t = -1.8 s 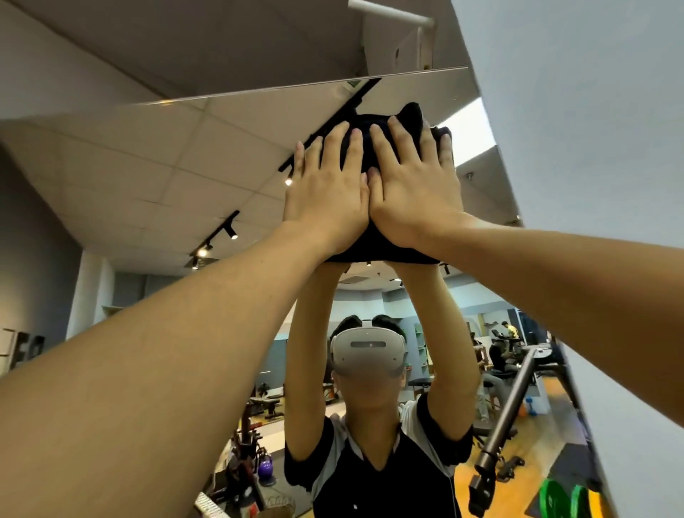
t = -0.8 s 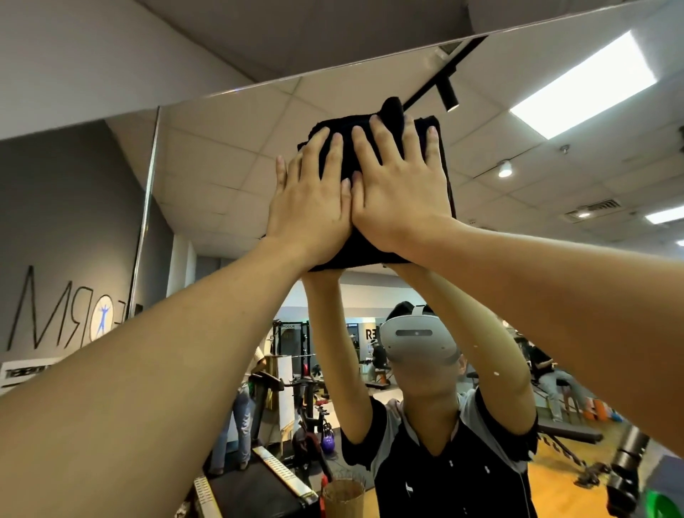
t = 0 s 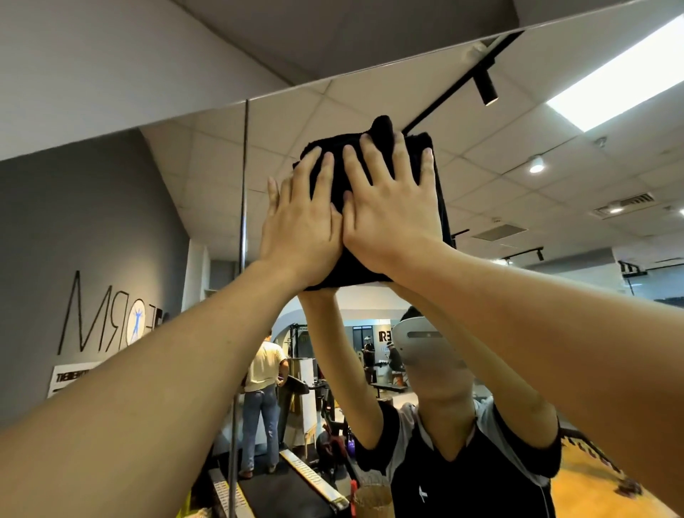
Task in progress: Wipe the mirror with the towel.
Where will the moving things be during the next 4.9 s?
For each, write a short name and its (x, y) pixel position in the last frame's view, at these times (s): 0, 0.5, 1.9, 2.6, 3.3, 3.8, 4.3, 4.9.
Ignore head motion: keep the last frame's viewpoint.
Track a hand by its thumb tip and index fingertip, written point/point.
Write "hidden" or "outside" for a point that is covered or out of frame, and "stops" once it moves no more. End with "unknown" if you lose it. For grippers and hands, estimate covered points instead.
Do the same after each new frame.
folded black towel: (369, 205) (301, 228) (362, 323) (536, 325) outside outside outside outside
left hand: (338, 199)/(326, 155) (265, 226)/(264, 179) (346, 331)/(327, 272) (533, 331)/(490, 269) outside outside outside outside
right hand: (344, 191)/(354, 147) (275, 215)/(289, 172) (355, 329)/(360, 270) (558, 321)/(530, 264) outside outside outside outside

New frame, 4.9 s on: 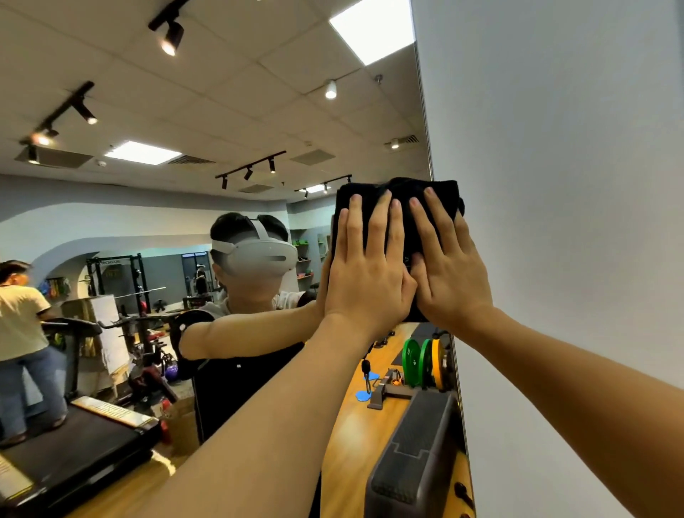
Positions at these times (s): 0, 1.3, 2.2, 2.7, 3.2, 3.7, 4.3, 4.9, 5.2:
folded black towel: (399, 251) (263, 303) outside outside outside outside outside (267, 463) (267, 413)
left hand: (408, 257)/(391, 202) (249, 317)/(241, 252) outside outside outside outside outside/(4, 488) (281, 507)/(250, 433) (267, 441)/(254, 376)
right hand: (416, 250)/(417, 201) (267, 308)/(277, 247) outside outside outside outside outside/(46, 465) (286, 476)/(278, 416) (278, 412)/(288, 355)

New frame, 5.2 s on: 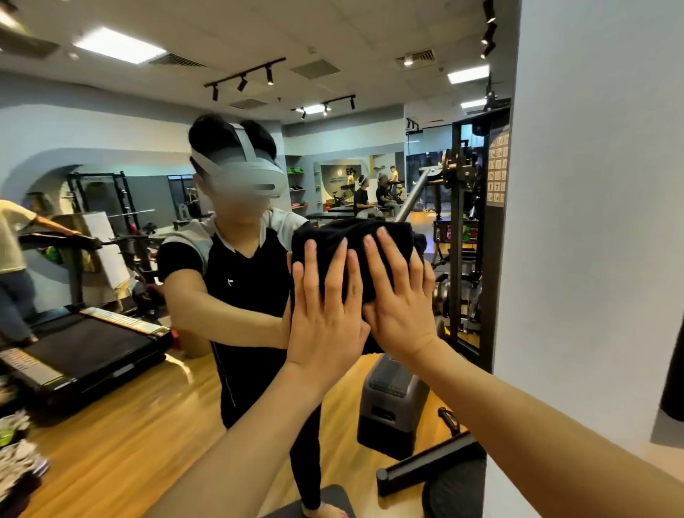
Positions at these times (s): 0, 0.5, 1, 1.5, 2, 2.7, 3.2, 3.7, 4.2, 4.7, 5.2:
folded black towel: (356, 281) (185, 263) (328, 315) (483, 280) (481, 340) (435, 367) (328, 393) (185, 440) outside outside outside
left hand: (358, 301)/(345, 249) (166, 286)/(139, 219) (336, 352)/(308, 302) (499, 311)/(476, 261) (481, 382)/(472, 324) (419, 416)/(420, 348) (302, 458)/(296, 378) outside/(128, 431) outside outside outside
right hand: (362, 282)/(372, 236) (192, 261)/(189, 204) (335, 321)/(335, 280) (485, 283)/(498, 245) (481, 352)/(486, 313) (437, 393)/(436, 342) (317, 432)/(328, 368) (155, 506)/(172, 411) outside outside outside

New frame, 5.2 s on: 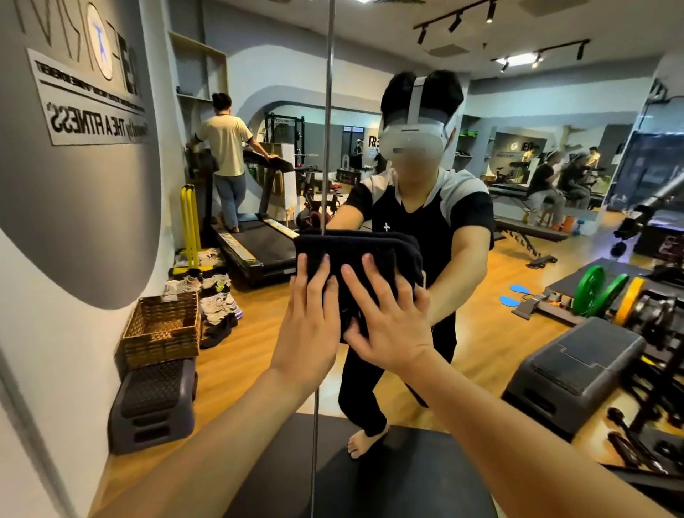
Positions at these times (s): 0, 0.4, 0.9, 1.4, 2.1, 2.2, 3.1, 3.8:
folded black towel: (358, 288) (355, 315) (362, 333) (359, 333) (361, 331) (361, 330) (383, 368) (517, 394)
left hand: (333, 312)/(326, 271) (333, 340)/(324, 296) (335, 359)/(328, 311) (340, 343)/(338, 295) (337, 334)/(328, 294) (337, 333)/(328, 293) (383, 377)/(369, 335) (526, 405)/(517, 362)
right hand: (353, 317)/(349, 265) (351, 344)/(351, 290) (361, 365)/(346, 313) (356, 364)/(349, 312) (346, 338)/(346, 304) (346, 339)/(345, 302) (385, 373)/(384, 340) (538, 407)/(537, 364)

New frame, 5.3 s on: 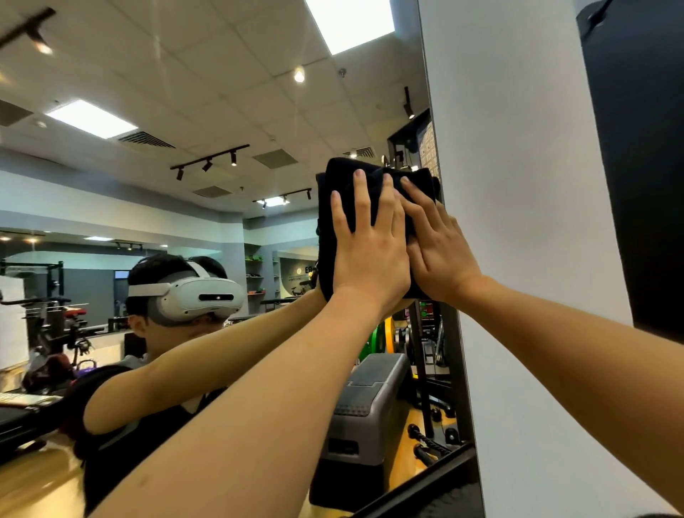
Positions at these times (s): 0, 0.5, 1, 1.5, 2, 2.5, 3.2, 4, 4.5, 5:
folded black towel: (376, 230) (397, 248) (408, 315) (401, 333) (244, 376) outside outside outside outside outside
left hand: (404, 238)/(389, 187) (419, 258)/(416, 207) (431, 332)/(429, 275) (402, 367)/(401, 304) (205, 433)/(222, 336) outside outside outside outside outside
right hand: (404, 237)/(396, 190) (423, 259)/(419, 214) (433, 330)/(434, 276) (409, 362)/(416, 297) (232, 422)/(252, 331) outside outside outside outside outside

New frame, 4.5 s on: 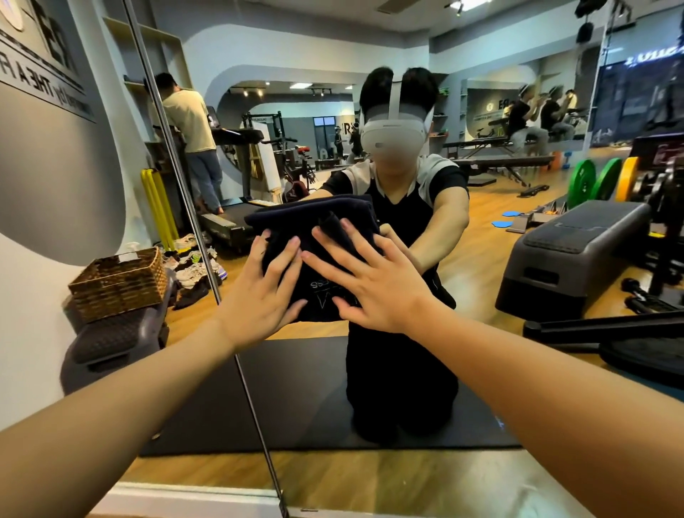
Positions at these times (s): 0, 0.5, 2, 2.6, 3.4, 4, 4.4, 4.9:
folded black towel: (316, 256) (402, 261) outside outside outside (519, 349) (432, 346) (321, 360)
left hand: (305, 293)/(293, 244) (389, 300)/(382, 245) (675, 309)/outside outside (650, 381)/(671, 339) (472, 391)/(488, 342) (389, 390)/(403, 340) (286, 397)/(295, 354)
right hand: (337, 294)/(313, 245) (425, 295)/(403, 249) outside outside outside (536, 403)/(518, 347) (452, 403)/(427, 352) (344, 417)/(310, 369)

